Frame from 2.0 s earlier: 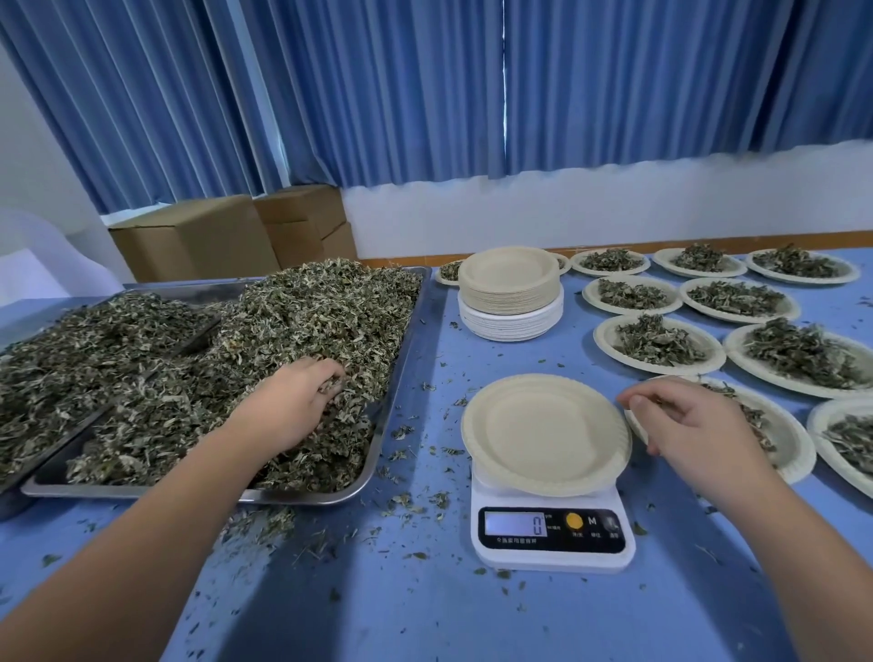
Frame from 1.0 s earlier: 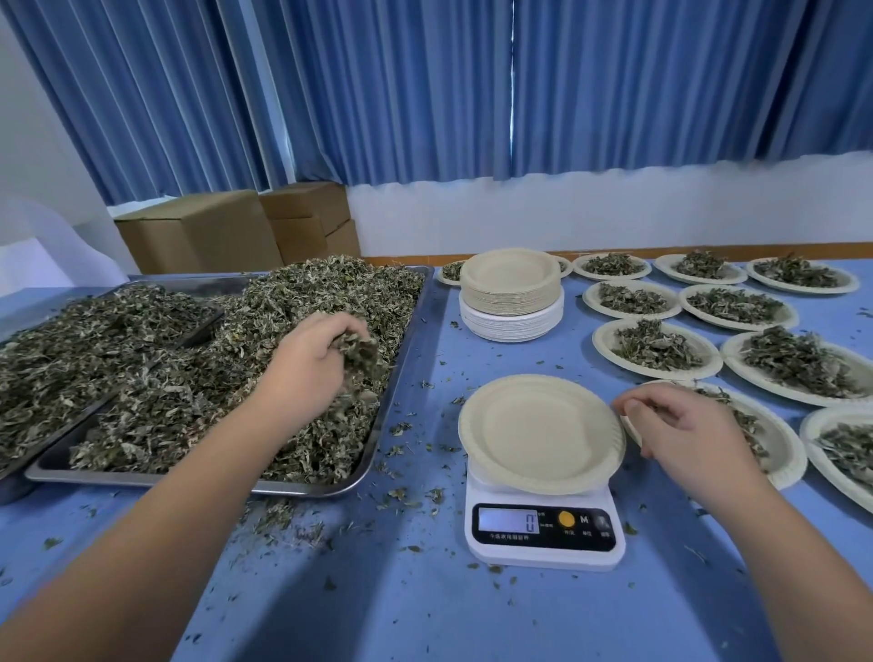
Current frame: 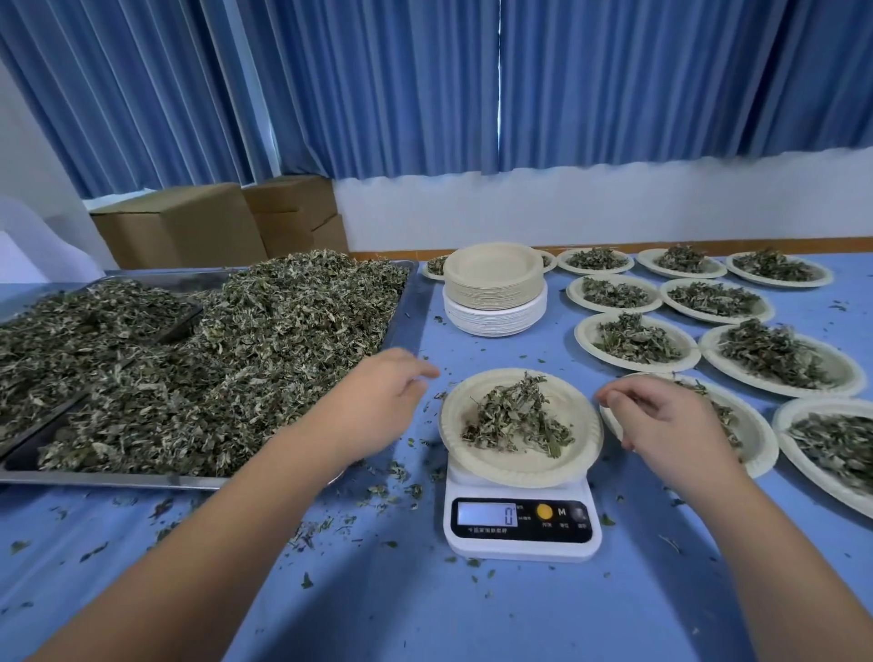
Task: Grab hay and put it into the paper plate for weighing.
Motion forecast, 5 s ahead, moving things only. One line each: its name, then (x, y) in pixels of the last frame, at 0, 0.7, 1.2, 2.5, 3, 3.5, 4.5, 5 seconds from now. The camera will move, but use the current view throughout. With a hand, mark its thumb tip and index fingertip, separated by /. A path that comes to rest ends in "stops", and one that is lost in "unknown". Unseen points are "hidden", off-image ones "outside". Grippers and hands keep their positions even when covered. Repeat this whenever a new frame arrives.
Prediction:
left hand: (423, 374)/(439, 361) (411, 465)/(432, 460) (437, 475)/(451, 457) (416, 473)/(417, 457) (383, 480)/(414, 452) (376, 494)/(408, 475) (518, 355)/(535, 348) (404, 366)/(425, 363)
right hand: (610, 395)/(594, 405) (607, 397)/(594, 407) (601, 399)/(587, 409) (608, 397)/(592, 407) (607, 389)/(588, 390) (519, 432)/(504, 402) (583, 400)/(566, 406) (590, 397)/(574, 407)

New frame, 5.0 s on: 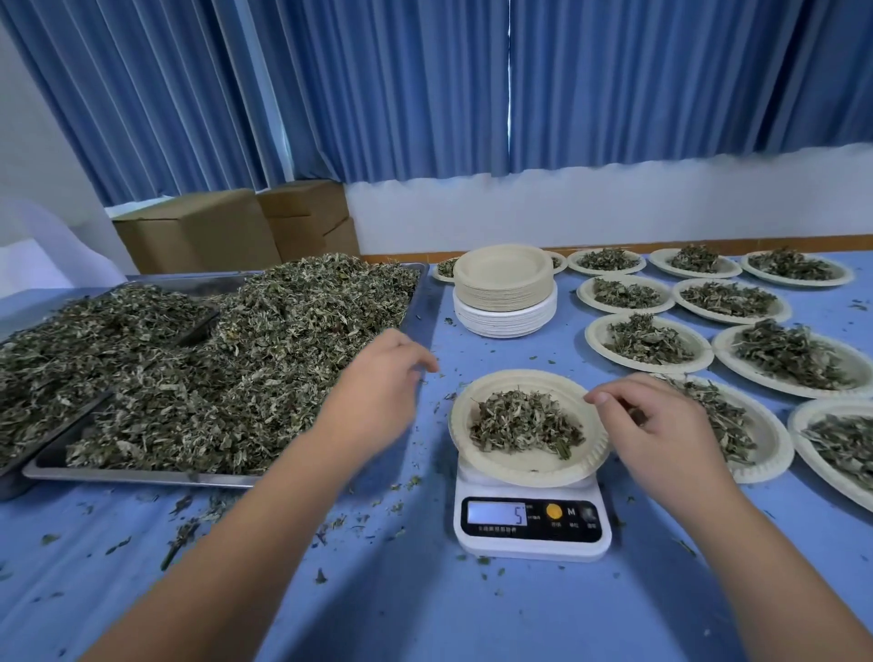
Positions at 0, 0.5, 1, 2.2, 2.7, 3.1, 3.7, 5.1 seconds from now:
small bunch of dried hay: hidden hidden (342, 439) (486, 347) (524, 396) hidden hidden hidden
left hand: (414, 367)/(435, 364) (341, 411)/(360, 412) (330, 451)/(358, 422) (460, 338)/(498, 335) (536, 377)/(547, 354) (426, 371)/(438, 348) (374, 394)/(382, 375) (515, 353)/(534, 349)

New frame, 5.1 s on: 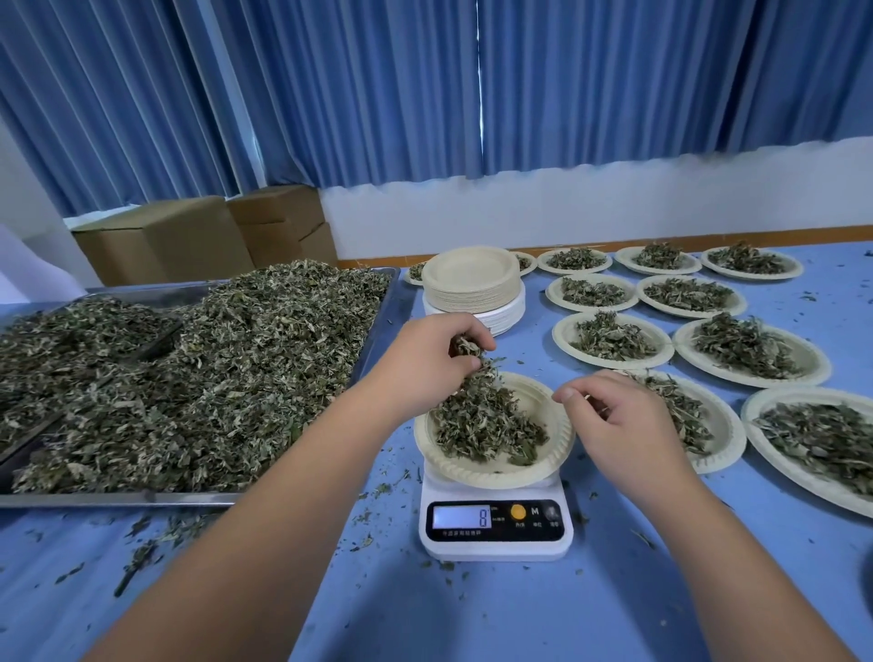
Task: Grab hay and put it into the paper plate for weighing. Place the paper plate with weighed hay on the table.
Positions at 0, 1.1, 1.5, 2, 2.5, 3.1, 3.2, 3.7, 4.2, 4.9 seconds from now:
beige paper plate: (494, 429) (494, 429) (494, 429) (494, 429) (494, 429) (491, 429) (494, 422) (641, 331) (839, 274) (809, 303)
pinch of dried hay: (468, 349) (289, 392) hidden hidden hidden hidden hidden hidden hidden hidden
left hand: (476, 356)/(493, 351) (298, 392)/(309, 362) (305, 408)/(317, 386) (291, 469)/(306, 450) (320, 420)/(331, 418) (428, 420)/(425, 400) (428, 413)/(426, 394) (575, 322)/(571, 295) (676, 293)/(679, 273) (677, 305)/(684, 283)
right hand: (563, 393)/(549, 404) (564, 396)/(549, 406) (566, 394)/(550, 404) (564, 395)/(549, 407) (575, 399)/(568, 393) (567, 406)/(568, 439) (574, 404)/(565, 428) (727, 340)/(718, 330) outside (856, 316)/(864, 306)

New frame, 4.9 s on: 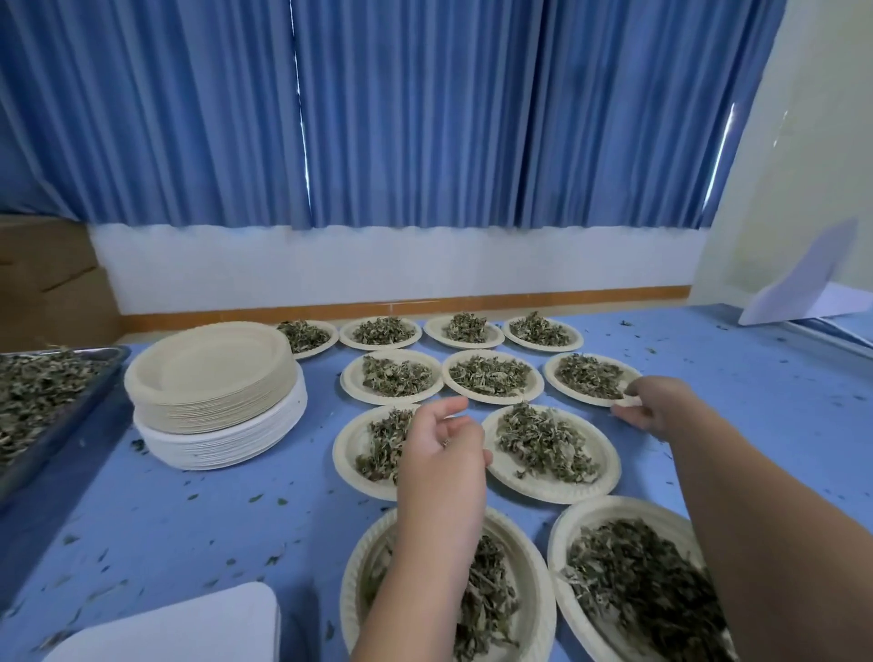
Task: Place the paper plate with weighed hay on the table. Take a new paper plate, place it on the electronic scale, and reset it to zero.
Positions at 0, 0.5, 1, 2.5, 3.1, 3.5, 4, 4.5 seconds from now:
beige paper plate: (207, 362) (207, 362) (207, 362) (169, 350) (147, 406) (176, 612) outside outside
left hand: (466, 420)/(470, 393) (382, 399)/(390, 376) (19, 587)/(42, 567) (57, 579)/(80, 553) (17, 570)/(54, 540) outside/(75, 559) outside/(31, 623) outside
right hand: (630, 394)/(633, 383) (547, 372)/(543, 377) (270, 376)/(278, 385) (209, 356)/(195, 370) (227, 399)/(204, 385) (290, 571)/(259, 573) (270, 654)/(268, 563) (274, 593)/(295, 563)

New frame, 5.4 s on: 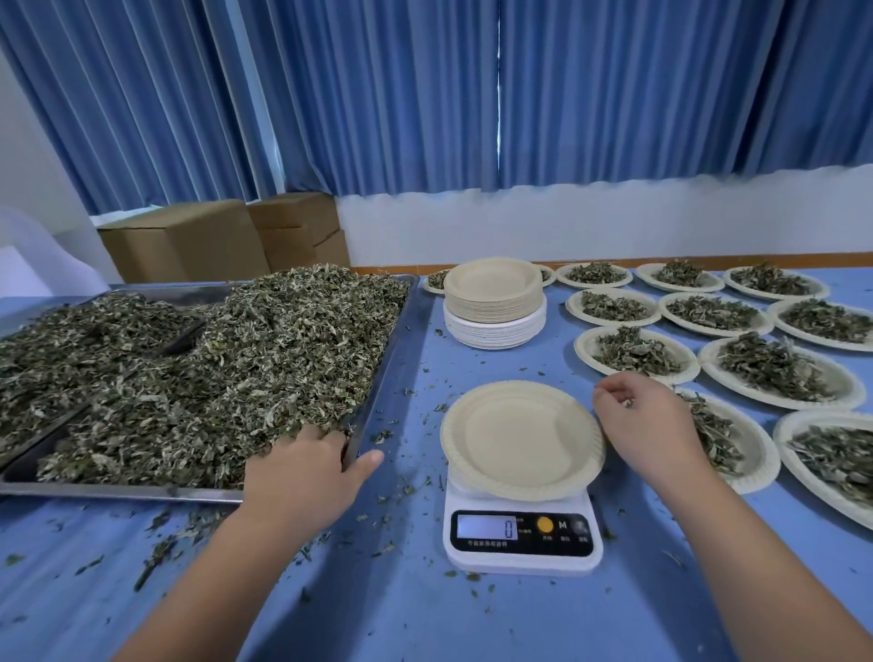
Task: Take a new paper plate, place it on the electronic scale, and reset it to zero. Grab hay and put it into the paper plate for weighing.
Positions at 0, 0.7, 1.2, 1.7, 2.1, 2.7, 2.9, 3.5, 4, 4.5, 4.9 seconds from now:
handful of dried hay: hidden (329, 457) (314, 415) (342, 363) (522, 369) (523, 445) stops
left hand: (377, 449)/(338, 454) (369, 465)/(342, 449) (341, 409)/(325, 393) (378, 356)/(356, 360) (558, 370)/(524, 366) (425, 378)/(406, 384) (368, 406)/(344, 443) (382, 433)/(338, 466) (382, 443)/(340, 461) (370, 466)/(330, 474) (365, 457)/(326, 485)

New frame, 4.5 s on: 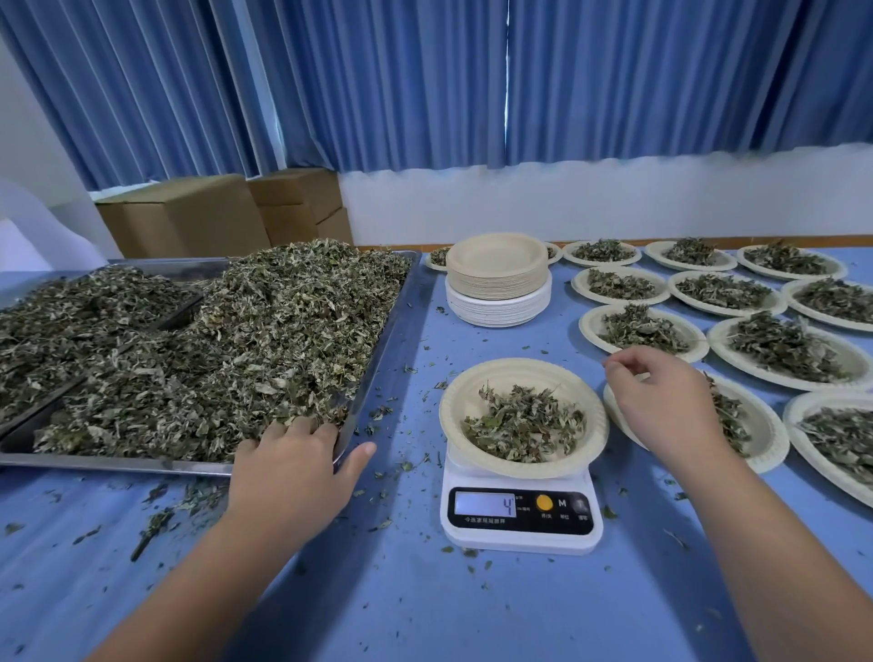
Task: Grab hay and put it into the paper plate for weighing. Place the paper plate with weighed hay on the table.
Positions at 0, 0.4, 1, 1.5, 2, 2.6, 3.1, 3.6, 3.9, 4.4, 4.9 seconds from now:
small bunch of dried hay: hidden hidden (302, 379) (380, 288) (530, 338) hidden hidden hidden hidden hidden hidden
left hand: (367, 442)/(327, 449) (362, 433)/(322, 460) (331, 381)/(307, 402) (411, 275)/(386, 306) (580, 332)/(545, 337) (400, 367)/(387, 374) (389, 399)/(357, 418) (382, 410)/(346, 439) (377, 398)/(344, 434) (416, 381)/(413, 370) (449, 394)/(458, 379)
right hand: (614, 364)/(601, 369) (612, 365)/(600, 369) (614, 365)/(601, 368) (617, 364)/(602, 366) (621, 359)/(609, 364) (614, 363)/(601, 367) (611, 366)/(597, 368) (608, 366)/(597, 373) (606, 365)/(593, 372) (609, 373)/(601, 388) (597, 373)/(621, 408)

